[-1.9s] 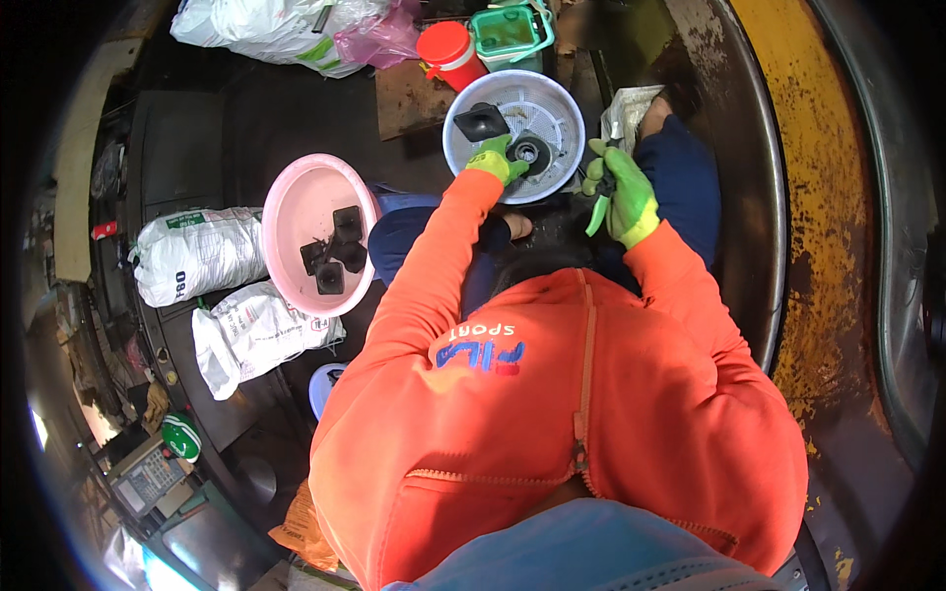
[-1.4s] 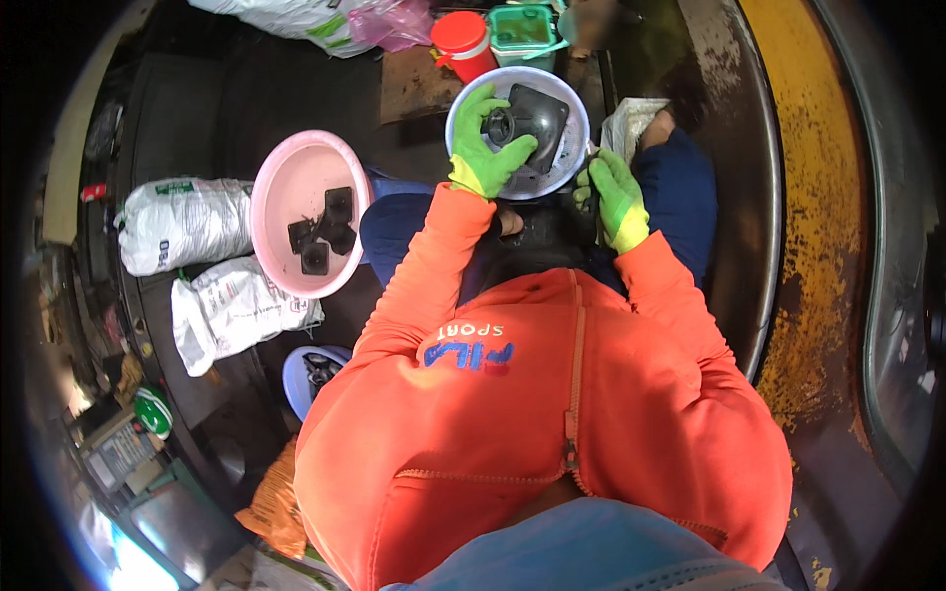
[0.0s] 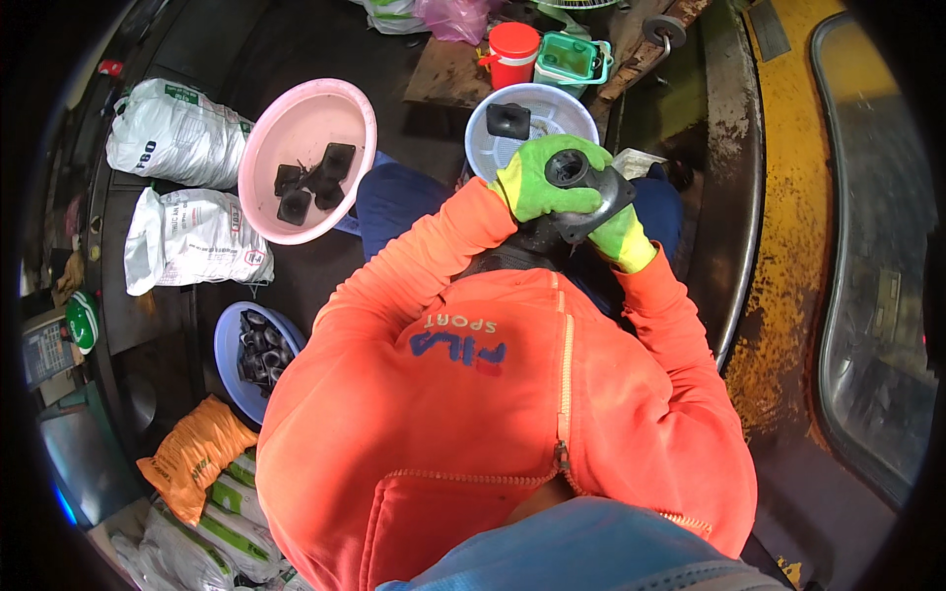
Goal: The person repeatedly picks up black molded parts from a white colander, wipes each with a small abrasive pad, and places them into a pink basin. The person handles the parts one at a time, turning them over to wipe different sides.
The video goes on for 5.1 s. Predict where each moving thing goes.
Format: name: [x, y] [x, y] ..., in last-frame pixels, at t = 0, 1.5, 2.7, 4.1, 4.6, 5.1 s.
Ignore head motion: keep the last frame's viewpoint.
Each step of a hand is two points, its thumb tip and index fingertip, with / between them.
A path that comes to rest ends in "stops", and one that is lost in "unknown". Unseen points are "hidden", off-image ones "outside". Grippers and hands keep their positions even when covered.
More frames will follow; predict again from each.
black molded plastic horn part: [585, 189] [575, 201] [563, 203] [567, 214] [533, 247] [533, 159]
left hand: [587, 206]/[600, 170] [585, 225]/[597, 186] [573, 226]/[580, 182] [578, 243]/[592, 197] [509, 274]/[568, 242] [474, 129]/[522, 104]
right hand: [552, 209]/[552, 175] [535, 229]/[539, 184] [530, 228]/[527, 176] [531, 226]/[536, 164] [550, 220]/[514, 215] [569, 164]/[552, 150]

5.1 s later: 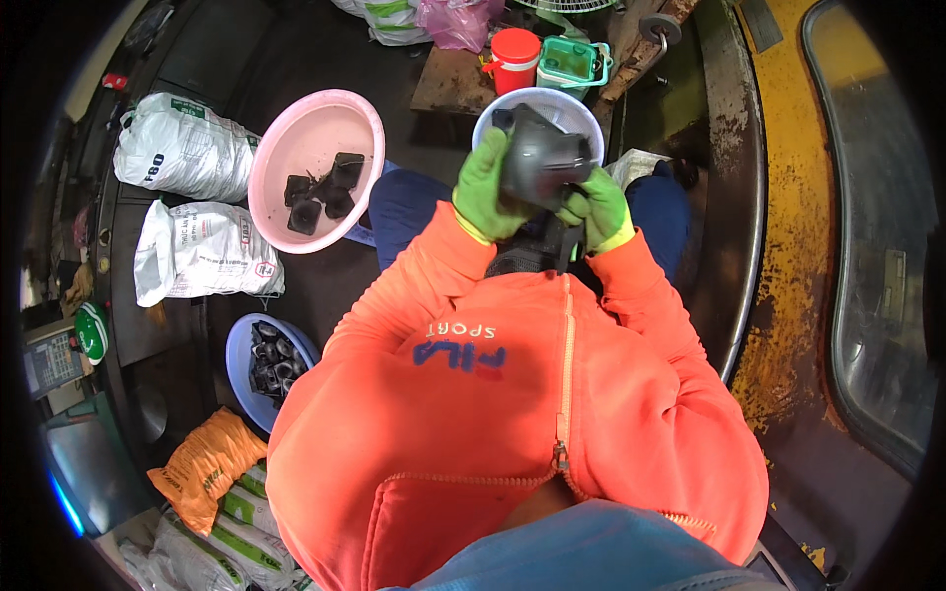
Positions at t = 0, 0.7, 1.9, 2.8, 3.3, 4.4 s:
black molded plastic horn part: [541, 158] [516, 182] [513, 155] [519, 163] [513, 166] [511, 166]
small green-handled trimming tool: [571, 236] [568, 170] [556, 182] [560, 225] [590, 197] [560, 173]
left hand: [483, 130]/[528, 105] [496, 136]/[547, 140] [498, 160]/[529, 97] [525, 214]/[519, 121] [545, 210]/[496, 124] [481, 152]/[522, 100]
right hand: [576, 162]/[559, 150] [575, 179]/[567, 161] [554, 204]/[547, 188] [560, 203]/[533, 221] [584, 157]/[548, 173] [565, 183]/[557, 159]

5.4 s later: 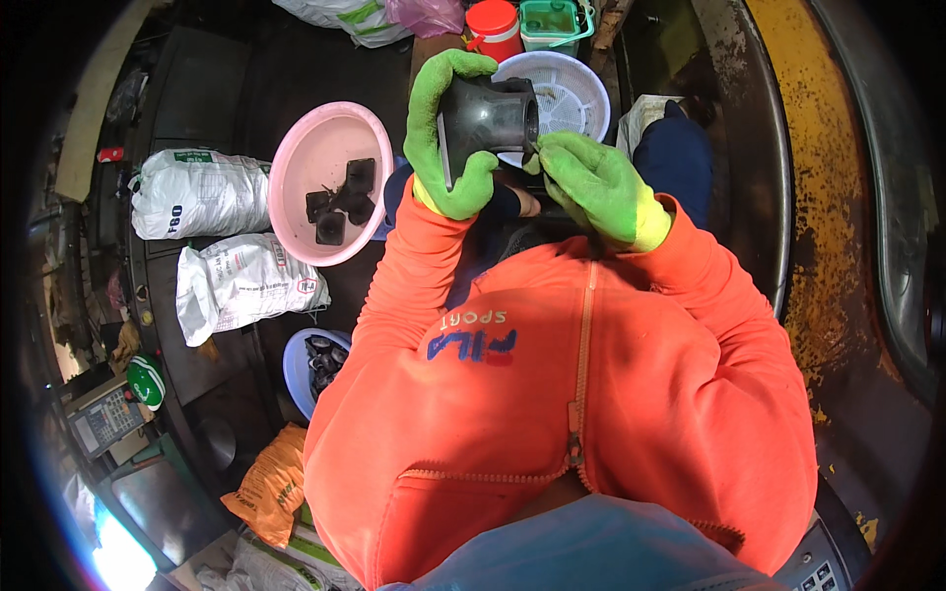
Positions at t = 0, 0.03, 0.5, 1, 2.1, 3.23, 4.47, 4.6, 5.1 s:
black molded plastic horn part: [486, 121] [488, 121] [432, 137] [311, 365] hidden hidden hidden hidden hidden
black molded plastic horn part: [513, 93] [513, 93] [513, 93] [513, 93] [547, 48] [555, 81] [551, 95] [553, 101] [547, 120]
small green-handled trimming tool: [550, 171] [550, 173] [624, 126] [619, 119] [611, 89] hidden hidden hidden hidden
left hand: [501, 160]/[449, 56] [503, 160]/[450, 58] [387, 151]/[394, 117] [329, 354]/[334, 351] [538, 82]/[540, 68] [578, 95]/[541, 56] [574, 106]/[550, 64] [580, 115]/[558, 81] [560, 149]/[569, 100]
right hand: [545, 157]/[526, 167] [545, 157]/[526, 172] [618, 73]/[595, 71] [607, 78]/[595, 82] [600, 53]/[591, 56] [560, 89]/[546, 66] [548, 116]/[542, 83] [543, 120]/[541, 82] [552, 159]/[526, 118]

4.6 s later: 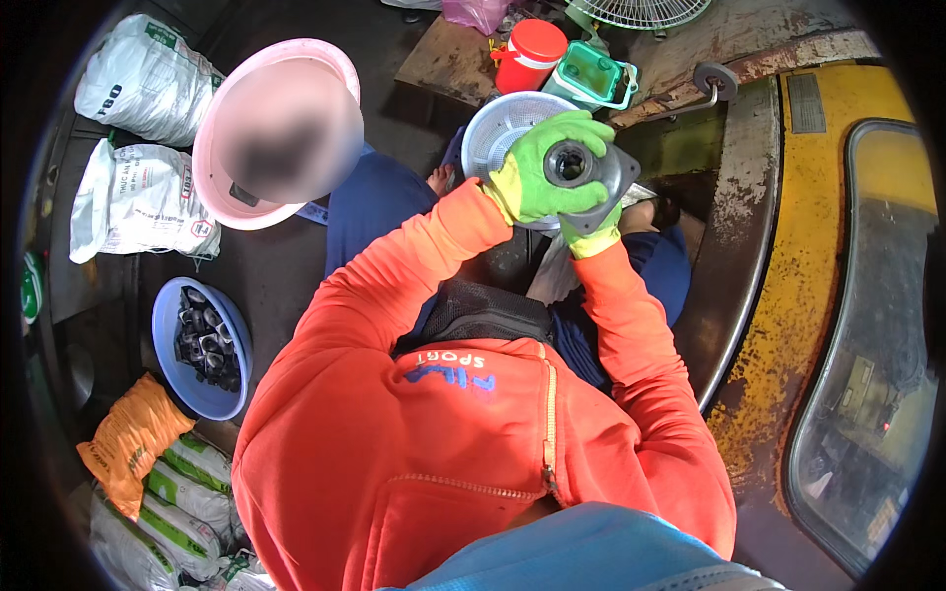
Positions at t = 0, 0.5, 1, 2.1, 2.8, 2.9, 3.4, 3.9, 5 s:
black molded plastic horn part: [585, 176] [568, 194] [588, 152] [560, 212] [587, 164] [585, 172] [575, 191] [562, 228] [569, 235]
left hand: [598, 200]/[596, 154] [560, 225]/[597, 180] [576, 185]/[602, 121] [551, 246]/[598, 206] [604, 196]/[596, 131] [601, 199]/[599, 144] [569, 232]/[600, 188] [549, 255]/[607, 214] [548, 258]/[581, 217]
right hand: [546, 177]/[565, 137] [536, 223]/[533, 168] [562, 165]/[561, 134] [542, 235]/[530, 188] [547, 170]/[561, 135] [549, 172]/[565, 134] [533, 228]/[539, 164] [548, 217]/[535, 181] [545, 258]/[535, 216]

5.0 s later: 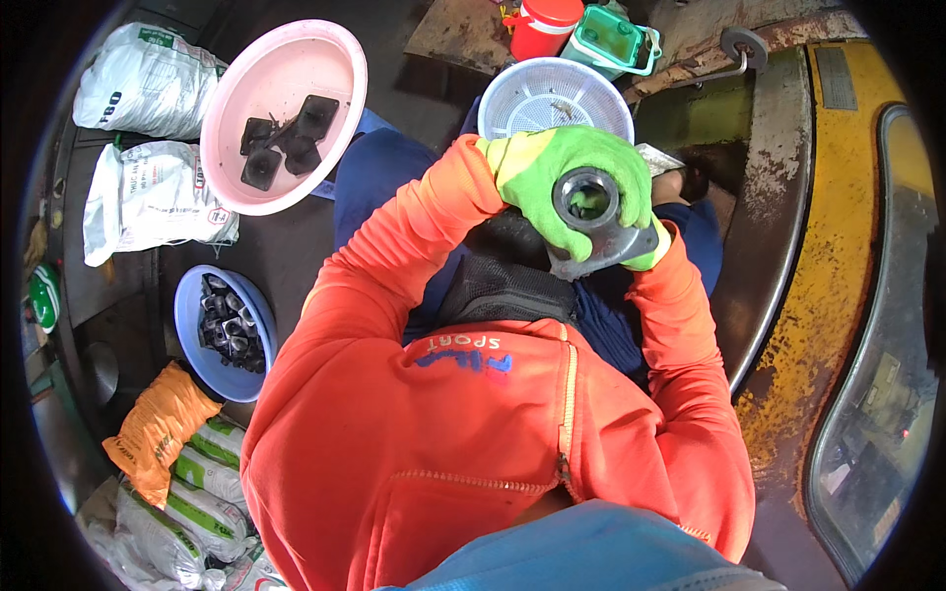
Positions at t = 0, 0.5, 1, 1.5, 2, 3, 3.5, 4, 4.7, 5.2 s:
black molded plastic horn part: [594, 217] [509, 66] [587, 126] [545, 124] [541, 130] [556, 106] [596, 134] [545, 120] [541, 112] [555, 118]
small green-handled trimming tool: hidden [621, 161] [616, 188] [611, 129] [591, 134] [570, 162] [628, 127] [615, 118] [566, 135] [562, 163]
left hand: [572, 245]/[607, 199] [558, 83]/[567, 50] [527, 63]/[586, 64] [533, 70]/[574, 76] [539, 86]/[575, 75] [562, 123]/[566, 51] [588, 194]/[572, 45] [523, 72]/[570, 67] [531, 112]/[562, 51] [552, 137]/[566, 63]
right hand: [569, 241]/[557, 196] [643, 120]/[597, 117] [632, 118]/[617, 101] [619, 140]/[610, 118] [598, 147]/[589, 123] [591, 149]/[559, 151] [617, 128]/[608, 107] [624, 128]/[614, 108] [576, 151]/[572, 127] [581, 153]/[557, 151]

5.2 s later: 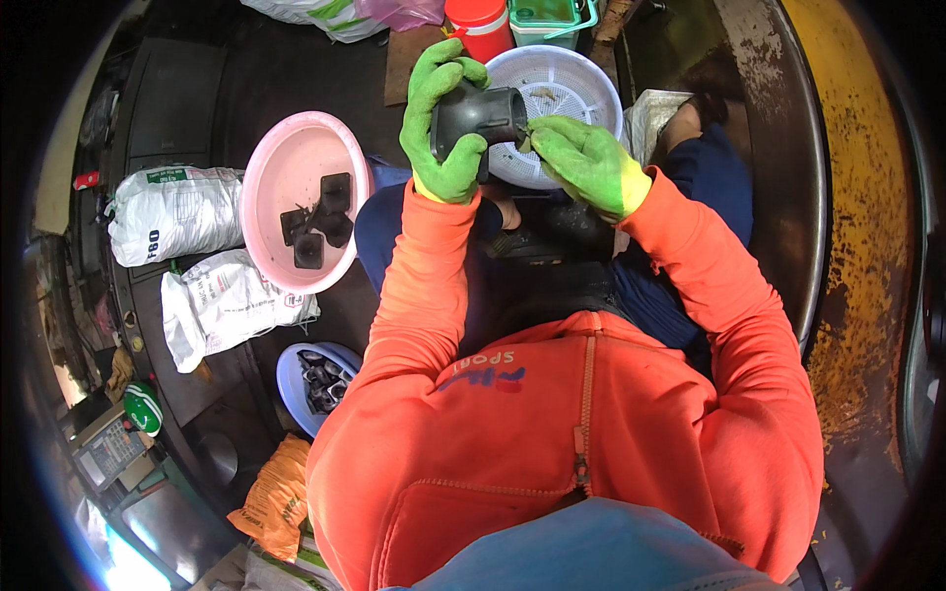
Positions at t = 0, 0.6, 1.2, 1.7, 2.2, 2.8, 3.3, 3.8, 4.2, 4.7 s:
black molded plastic horn part: [477, 124] [502, 120] [336, 196] [325, 393] hidden hidden hidden hidden hidden hidden
small green-handled trimming tool: [541, 151] [601, 184] [573, 97] [606, 118] [644, 68] outside [656, 8] stops
left hand: [483, 142]/[461, 69] [524, 144]/[486, 83] [302, 209]/[297, 169] [341, 384]/[340, 386] [363, 155]/[378, 131] [570, 156]/[574, 155] [581, 165]/[585, 173] [596, 211]/[580, 199] [599, 209]/[576, 205] [600, 211]/[579, 207]
right hand: [536, 138]/[517, 145] [580, 103]/[554, 126] [567, 105]/[560, 80] [585, 121]/[567, 96] [634, 64]/[634, 43] outside outside [576, 158]/[562, 128] [578, 174]/[567, 143] [586, 174]/[571, 141]

